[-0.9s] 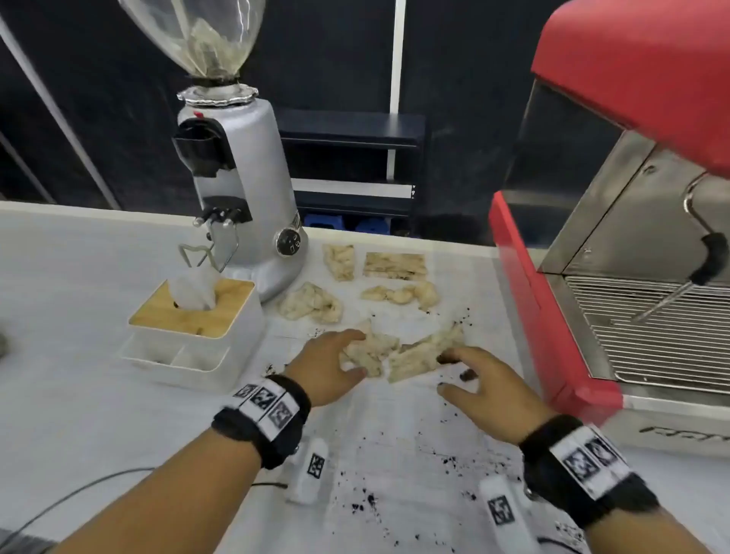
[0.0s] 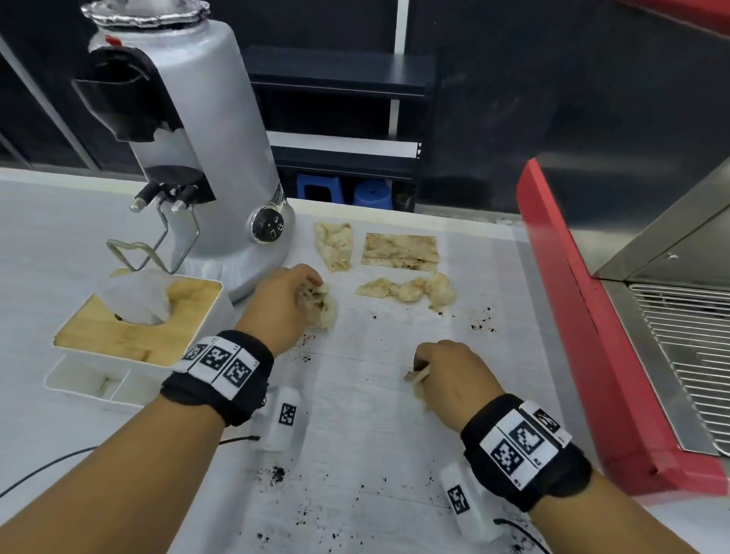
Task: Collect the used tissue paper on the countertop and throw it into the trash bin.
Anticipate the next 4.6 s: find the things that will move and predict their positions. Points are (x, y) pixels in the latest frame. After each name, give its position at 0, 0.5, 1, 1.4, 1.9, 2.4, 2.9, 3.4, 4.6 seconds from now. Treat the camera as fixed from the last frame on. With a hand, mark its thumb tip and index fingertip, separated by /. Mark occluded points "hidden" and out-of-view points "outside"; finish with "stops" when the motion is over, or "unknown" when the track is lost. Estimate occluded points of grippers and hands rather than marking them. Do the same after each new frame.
long crumpled stained tissue: (417, 378) (429, 342) hidden hidden hidden hidden hidden hidden hidden
twisted stained tissue: (408, 290) (400, 288) (387, 290) (418, 299) (414, 300) hidden hidden hidden hidden
small folded stained tissue: (334, 244) (334, 244) (334, 244) (336, 233) (342, 237) (342, 231) (399, 332) outside outside
flat rectangular stained tissue: (400, 250) (400, 250) (400, 250) (400, 250) (385, 247) (386, 267) (515, 410) outside hidden
left hand: (295, 294)/(320, 283) (314, 301)/(310, 295) (325, 252)/(332, 254) (357, 260)/(339, 236) (348, 242)/(338, 240) (359, 234)/(348, 238) (427, 337)/(432, 327) outside unknown
right hand: (430, 378)/(417, 375) (411, 286)/(428, 320) (396, 290)/(410, 295) (420, 265)/(439, 272) (385, 256)/(400, 222) (378, 241)/(415, 262) (503, 379)/(530, 342) outside unknown

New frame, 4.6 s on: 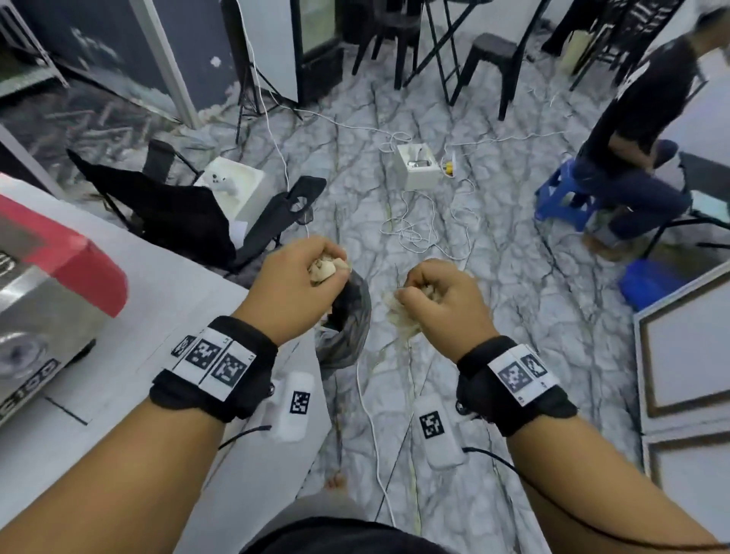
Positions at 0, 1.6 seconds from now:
small folded stained tissue: (324, 268) (322, 307)
flat rectangular stained tissue: (409, 308) (334, 297)
left hand: (348, 264)/(346, 264) (327, 305)/(313, 310)
right hand: (399, 291)/(413, 303) (334, 300)/(328, 293)

